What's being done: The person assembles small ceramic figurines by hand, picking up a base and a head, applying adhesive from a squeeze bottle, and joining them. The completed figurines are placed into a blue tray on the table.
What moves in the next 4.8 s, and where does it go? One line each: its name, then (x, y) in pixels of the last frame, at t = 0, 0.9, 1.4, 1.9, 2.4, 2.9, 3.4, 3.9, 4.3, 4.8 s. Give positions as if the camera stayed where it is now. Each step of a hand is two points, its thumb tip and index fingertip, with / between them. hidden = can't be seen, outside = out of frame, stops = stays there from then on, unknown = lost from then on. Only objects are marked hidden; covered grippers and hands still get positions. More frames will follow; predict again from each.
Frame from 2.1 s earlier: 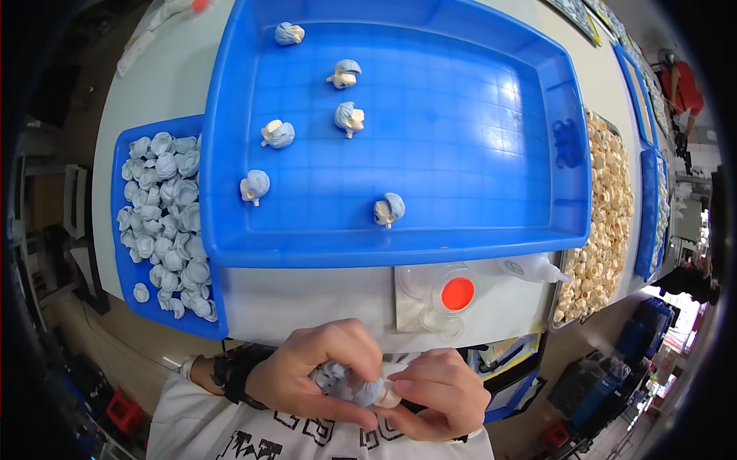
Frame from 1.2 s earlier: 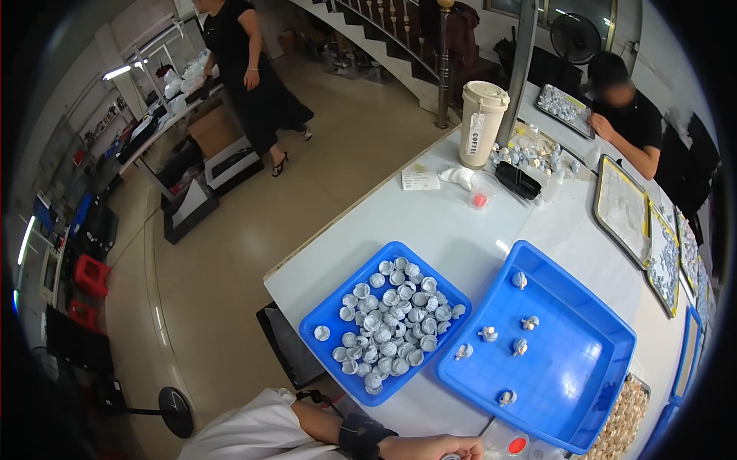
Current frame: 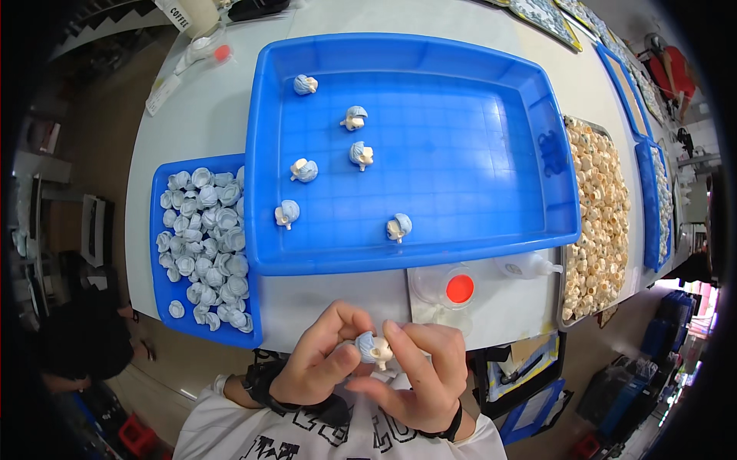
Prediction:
blue-haired figurine head: (374, 348) (373, 351) (362, 331) (318, 211) (327, 147) stops
cream figurine head piece: hidden hidden hidden hidden hidden hidden (594, 321) (401, 401) (431, 383) (461, 363)
pale blue hair piece: hidden hidden hidden hidden (336, 320) (350, 322) (341, 342) (348, 375) (353, 398) (378, 403)
handful of pale blue hair pieces: (343, 382) (337, 382) (339, 373) (328, 347) (322, 357) (323, 356) (329, 376) (335, 394) (340, 394) (346, 395)
left hand: (352, 350)/(370, 328) (348, 338)/(390, 359) (324, 317)/(389, 352) (317, 303)/(387, 283) (317, 309)/(355, 311) (342, 318)/(382, 308) (336, 363)/(352, 337) (367, 421)/(380, 397) (365, 418)/(385, 393) (376, 420)/(403, 394)
right hand: (352, 377)/(388, 325) (368, 383)/(396, 330) (399, 383)/(410, 351) (391, 391)/(390, 371) (582, 296)/(588, 284) (573, 302)/(576, 296) (604, 319)/(604, 314) (403, 428)/(390, 414) (395, 427)/(407, 413) (404, 403)/(395, 389)

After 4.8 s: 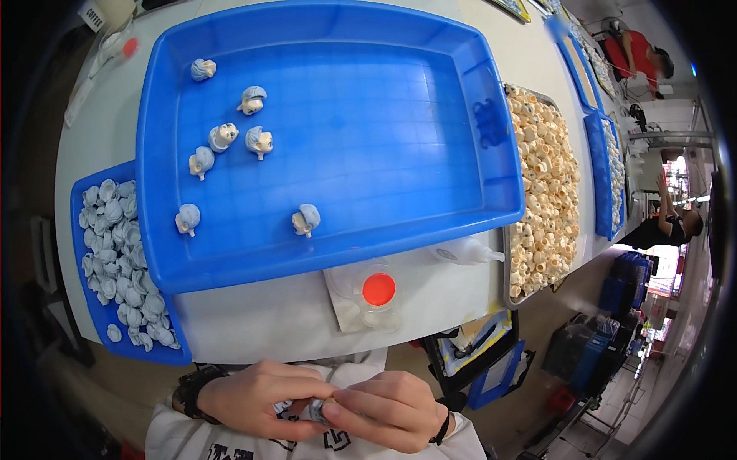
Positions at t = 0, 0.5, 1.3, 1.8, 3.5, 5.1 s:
cream figurine head piece: (397, 366) (422, 342) (399, 332) (397, 331) (402, 331) (408, 333)
pale blue hair piece: (318, 411) (321, 411) (326, 415) (326, 413) hidden (319, 392)
handful of pale blue hair pieces: (283, 406) (281, 406) (284, 414) (284, 412) hidden (270, 387)
right hand: (344, 410)/(328, 401) (416, 351)/(429, 337) (399, 344)/(405, 323) (396, 343)/(402, 323) (392, 344)/(413, 326) (407, 343)/(415, 330)

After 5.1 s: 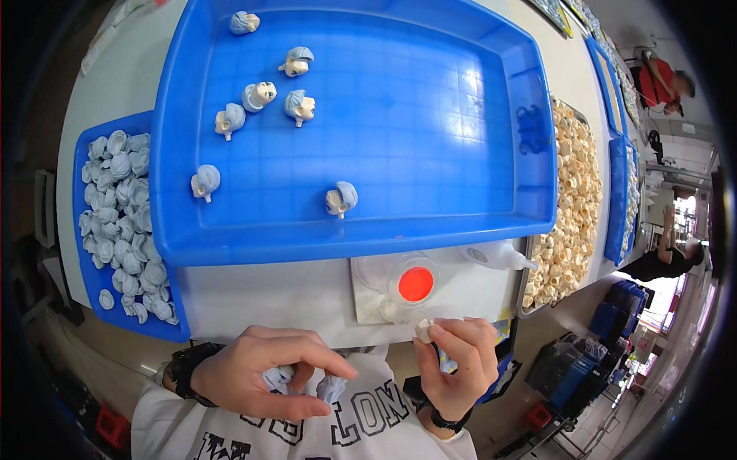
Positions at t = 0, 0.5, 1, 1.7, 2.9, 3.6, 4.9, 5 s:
cream figurine head piece: (425, 331) (445, 352) (423, 334) (424, 333) (377, 419) (370, 416) (200, 139) (200, 139)
pale blue hair piece: (330, 388) (332, 380) (312, 384) (313, 378) (353, 416) (352, 414) (211, 139) (211, 139)
handful of pale blue hair pieces: (278, 378) (278, 368) (267, 370) (270, 364) (284, 412) hidden hidden hidden
left hand: (324, 410)/(344, 375) (319, 402)/(330, 360) (307, 403)/(321, 362) (307, 398)/(323, 355) (350, 434)/(357, 399) (352, 421)/(377, 359) (269, 353)/(318, 328) (295, 367)/(322, 333)
right hand: (421, 342)/(435, 329) (424, 360)/(458, 339) (412, 342)/(434, 336) (419, 328)/(433, 337) (354, 422)/(391, 412) (334, 417)/(367, 386) (537, 302)/(554, 286) (530, 294)/(544, 277)

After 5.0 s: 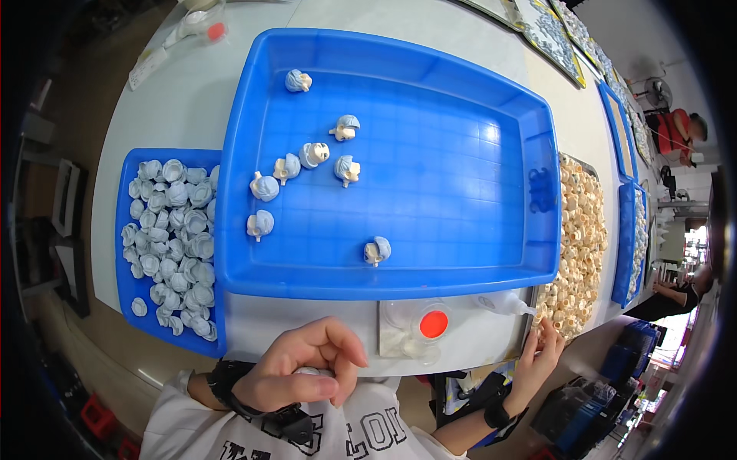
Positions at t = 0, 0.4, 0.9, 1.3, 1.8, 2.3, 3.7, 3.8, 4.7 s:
cream figurine head piece: hidden hidden hidden hidden (554, 347) (398, 433) hidden hidden (433, 365)
pale blue hair piece: hidden (332, 370) (322, 342) (314, 362) (335, 378) (359, 417) (354, 415) (355, 411) (354, 377)
left hand: (332, 381)/(354, 357) (340, 386)/(360, 350) (334, 363)/(350, 344) (310, 365)/(355, 354) (341, 388)/(360, 363) (366, 432)/(383, 414) (361, 431)/(372, 411) (365, 426)/(374, 405) (352, 388)/(377, 368)
right hand: (535, 336)/(549, 320) (539, 334)/(548, 319) (538, 341)/(551, 319) (536, 340)/(546, 329) (553, 343)/(557, 336) (392, 444)/(419, 433) (377, 423)/(374, 418) (387, 420)/(385, 412) (432, 377)/(440, 357)

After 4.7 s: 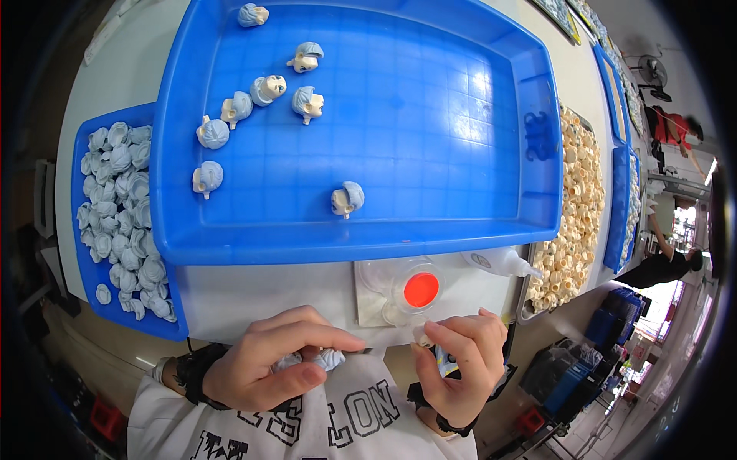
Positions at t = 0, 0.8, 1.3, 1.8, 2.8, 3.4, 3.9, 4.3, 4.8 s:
cream figurine head piece: (423, 336) (417, 336) (420, 335) (423, 336) (426, 334) (421, 338) (416, 336) (417, 359) (417, 394)
pale blue hair piece: (328, 359) (326, 370) (324, 364) (324, 362) (322, 359) (322, 359) (323, 360) (324, 362) (369, 389)
handful of pale blue hair pieces: (287, 362) (284, 370) (281, 365) (284, 361) (283, 359) (283, 358) (283, 358) (282, 364) (315, 378)
left hand: (325, 375)/(355, 345) (329, 391)/(354, 359) (320, 379)/(344, 350) (318, 377)/(343, 348) (315, 372)/(339, 347) (315, 371)/(339, 346) (316, 373)/(335, 349) (320, 378)/(342, 336) (363, 422)/(371, 366)
right hand: (421, 349)/(430, 328) (418, 349)/(426, 327) (418, 348)/(432, 328) (417, 348)/(436, 335) (417, 341)/(441, 333) (427, 346)/(428, 336) (418, 353)/(417, 341) (444, 348)/(448, 336) (393, 416)/(420, 375)

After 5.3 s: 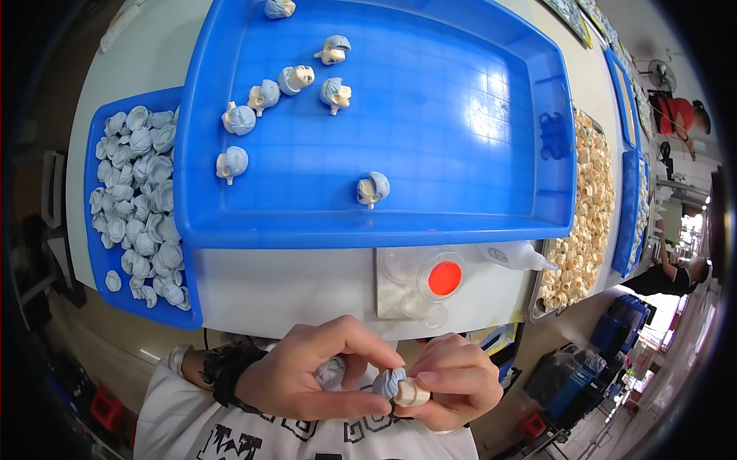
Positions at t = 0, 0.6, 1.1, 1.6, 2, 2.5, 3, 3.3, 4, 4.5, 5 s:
cream figurine head piece: (412, 392) (399, 393) (396, 384) (392, 381) (389, 409) (410, 392) (400, 392) (387, 406) (269, 134) (325, 137) (325, 137)
pale blue hair piece: (389, 383) (383, 379) (378, 372) (372, 370) (368, 397) (388, 390) (384, 392) (369, 395) (260, 126) (311, 127) (311, 127)
handful of pale blue hair pieces: (330, 373) (317, 378) (312, 370) (311, 362) (310, 386) (305, 394) (312, 384) (319, 391) (269, 334) (252, 333) (266, 319)
left hand: (378, 412)/(388, 362) (362, 402)/(376, 386) (366, 392)/(371, 371) (371, 391)/(357, 356) (362, 416)/(347, 394) (349, 402)/(359, 400) (364, 407)/(367, 378) (355, 418)/(352, 391) (243, 276)/(320, 277) (256, 314)/(267, 311) (254, 304)/(289, 281)
right hand: (385, 412)/(422, 376) (379, 404)/(408, 371) (374, 400)/(402, 363) (366, 410)/(390, 347) (357, 443)/(363, 358) (353, 412)/(387, 362) (357, 405)/(391, 375) (344, 402)/(378, 368) (382, 399)/(402, 357) (335, 389)/(343, 369) (485, 359)/(513, 343)

